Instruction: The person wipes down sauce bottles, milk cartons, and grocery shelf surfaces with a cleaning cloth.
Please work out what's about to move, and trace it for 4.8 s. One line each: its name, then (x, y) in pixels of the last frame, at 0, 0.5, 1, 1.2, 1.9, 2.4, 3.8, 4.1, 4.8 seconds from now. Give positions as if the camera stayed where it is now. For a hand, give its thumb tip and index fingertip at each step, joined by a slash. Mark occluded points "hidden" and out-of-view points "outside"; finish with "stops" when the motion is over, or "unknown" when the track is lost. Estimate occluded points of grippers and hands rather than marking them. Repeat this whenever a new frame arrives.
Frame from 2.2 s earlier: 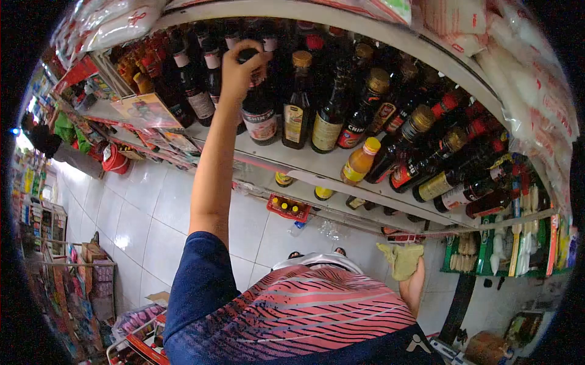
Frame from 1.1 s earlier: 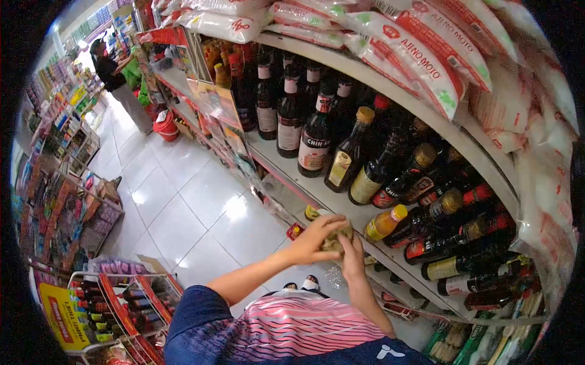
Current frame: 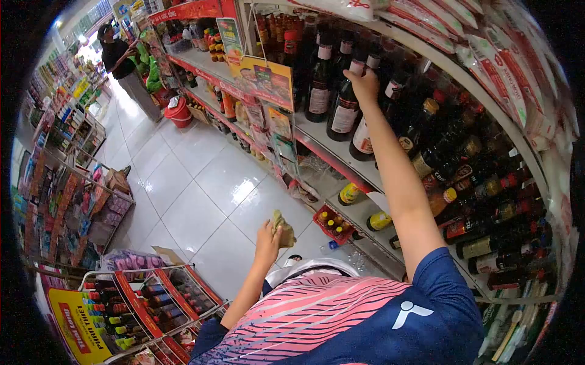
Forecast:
olive-green cleaning cloth: (283, 232) (270, 249) (266, 167) (310, 120) (329, 195) (288, 161) (281, 211) (304, 203) (323, 207)
dark Chin-Su sauce bottle: (346, 105) (339, 104) (329, 182) (320, 210) (330, 242) (339, 216) (360, 213) (354, 208) (362, 229)
left hand: (277, 226)/(275, 221) (268, 235)/(262, 236) (258, 152)/(263, 148) (301, 158)/(306, 138) (347, 202)/(330, 197) (277, 119)/(278, 132) (264, 190)/(288, 203) (349, 206)/(345, 177) (327, 176)/(342, 188)
right hand: (344, 71)/(357, 70) (329, 81)/(333, 83) (316, 172)/(321, 168) (309, 206)/(310, 193) (315, 237)/(315, 224) (330, 202)/(332, 197) (430, 175)/(434, 172) (365, 188)/(381, 183) (382, 222)/(406, 212)

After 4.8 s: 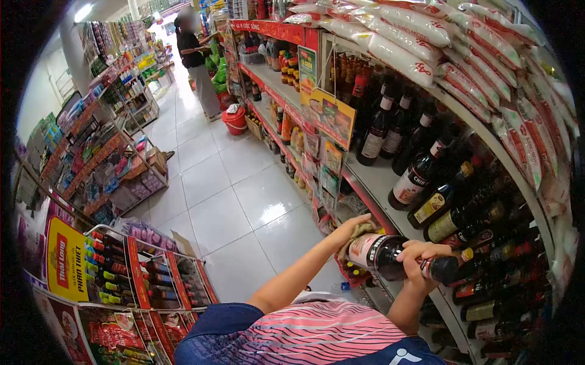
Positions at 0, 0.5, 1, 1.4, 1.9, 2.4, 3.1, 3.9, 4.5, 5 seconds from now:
olive-green cleaning cloth: (355, 239) (345, 284) (323, 252) (370, 240) (356, 245) (336, 271) (325, 260) (338, 256) (376, 226) (266, 260)
dark Chin-Su sauce bottle: (388, 255) (382, 261) (376, 258) (390, 259) (384, 257) (396, 271) (380, 267) (384, 271) (357, 255) (364, 230)
left hand: (366, 212)/(375, 227) (342, 223)/(354, 234) (330, 230)/(340, 242) (363, 243)/(366, 241) (356, 230)/(367, 233) (344, 245)/(360, 252) (340, 240)/(348, 248) (355, 233)/(362, 244) (385, 235)/(384, 210) (267, 250)/(266, 241)
right hand: (406, 253)/(426, 249) (412, 276)/(429, 257) (438, 253)/(440, 249) (423, 256)/(428, 249) (408, 265)/(416, 256) (464, 286)/(470, 269) (428, 266)/(432, 256) (414, 293)/(423, 284) (343, 244)/(353, 218) (368, 203)/(375, 208)

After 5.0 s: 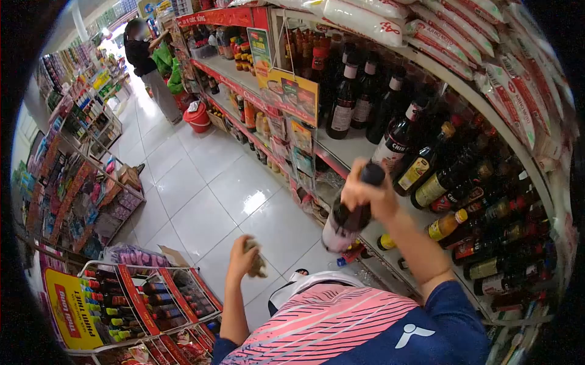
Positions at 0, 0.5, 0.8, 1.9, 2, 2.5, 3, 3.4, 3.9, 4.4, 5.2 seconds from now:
olive-green cleaning cloth: (255, 259) (223, 302) (236, 307) (258, 266) (275, 248) (404, 262) (418, 274) (410, 271) (405, 273) (407, 268) (360, 223)
dark Chin-Su sauce bottle: (350, 212) (359, 134) (360, 131) (367, 125) stops
dark Chin-Su sauce bottle: (343, 104) (343, 104) (343, 104) (343, 104) (343, 104) (343, 104) (345, 104) (338, 111) (335, 120) (321, 129) (323, 240)
left hand: (254, 249)/(250, 239) (214, 290)/(211, 288) (227, 292)/(224, 290) (252, 254)/(249, 250) (268, 233)/(268, 228) (350, 108)/(347, 99) (360, 73)/(355, 69) (342, 80)/(336, 76) (335, 99)/(325, 97) (313, 105)/(304, 106) (344, 235)/(340, 219)
right hand: (350, 186)/(358, 189) (360, 85)/(366, 96) (362, 77)/(368, 88) (345, 135)/(363, 108) (307, 216)/(305, 181) (396, 261)/(403, 249) (413, 273)/(420, 266) (407, 269)/(415, 261) (399, 271)/(404, 262) (403, 264)/(407, 254) (467, 326)/(468, 319)

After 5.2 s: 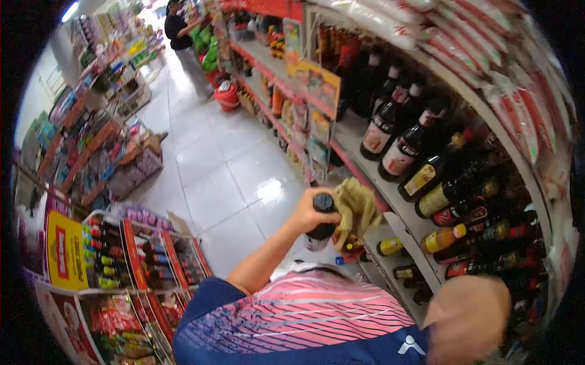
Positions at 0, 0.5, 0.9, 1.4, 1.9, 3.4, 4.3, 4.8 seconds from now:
olive-green cleaning cloth: (355, 210) (316, 187) (308, 186) (309, 184) (310, 181) (368, 200) (372, 220) (365, 219)
dark Chin-Su sauce bottle: (320, 224) (290, 217) (284, 218) (284, 217) (284, 214) (345, 189) (358, 215) (349, 226)
left hand: (338, 218)/(337, 202) (305, 203)/(303, 191) (296, 203)/(295, 192) (295, 200)/(294, 189) (297, 198)/(296, 187) (365, 172)/(349, 161) (387, 197)/(375, 187) (369, 222)/(365, 201)
right hand: (438, 336)/(441, 328) (438, 338)/(437, 331) (448, 337)/(443, 331) (469, 329)/(465, 321) (484, 321)/(483, 310) (380, 203)/(373, 175) (367, 223)/(370, 204) (359, 217)/(342, 213)

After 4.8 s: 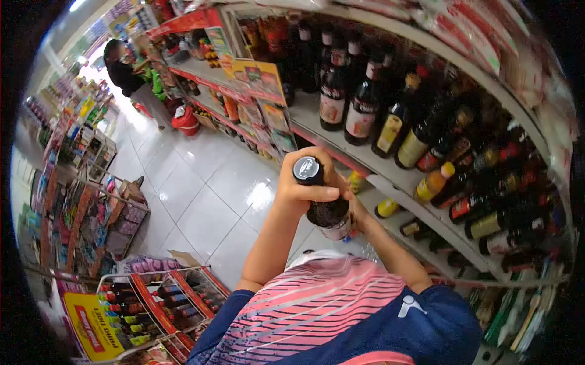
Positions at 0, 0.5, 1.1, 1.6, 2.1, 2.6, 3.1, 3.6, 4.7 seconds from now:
olive-green cleaning cloth: (346, 192) (345, 192) (329, 183) (344, 214) (344, 185) (346, 200) (348, 212) (335, 201) (318, 176)
dark Chin-Su sauce bottle: (324, 205) (322, 174) (295, 169) (308, 159) (314, 168) (298, 183) (293, 203) (290, 180) (297, 197)
left hand: (335, 196)/(324, 176) (332, 143)/(313, 142) (290, 135)/(275, 138) (279, 114)/(272, 106) (297, 158)/(293, 142) (297, 167)/(292, 161) (289, 212)/(294, 196) (278, 147)/(262, 149) (312, 189)/(298, 187)
right hand: (338, 192)/(320, 193) (325, 204)/(337, 183) (331, 179)/(331, 169) (353, 182)/(335, 178) (353, 170)/(344, 163) (314, 183)/(303, 178) (322, 183)/(302, 197) (338, 171)/(320, 170) (315, 183)/(300, 164)

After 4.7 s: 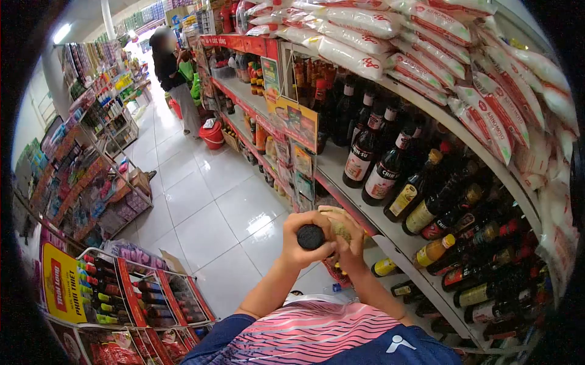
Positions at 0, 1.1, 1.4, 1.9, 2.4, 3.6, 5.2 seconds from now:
olive-green cleaning cloth: (339, 228) (351, 228) (356, 239) (335, 238) (305, 195) (307, 165) (332, 216)
dark Chin-Su sauce bottle: (318, 242) (325, 225) (346, 231) (311, 257) (292, 226) (309, 234) (297, 182)
left hand: (332, 239)/(321, 234) (340, 227)/(334, 216) (362, 228)/(356, 219) (311, 253)/(329, 193) (273, 255)/(302, 219) (297, 263)/(309, 229) (306, 218)/(292, 183)
right hand: (336, 234)/(325, 214) (348, 233)/(351, 215) (333, 243)/(347, 211) (309, 249)/(313, 226) (293, 201)/(312, 162) (313, 161)/(297, 166) (337, 216)/(317, 213)

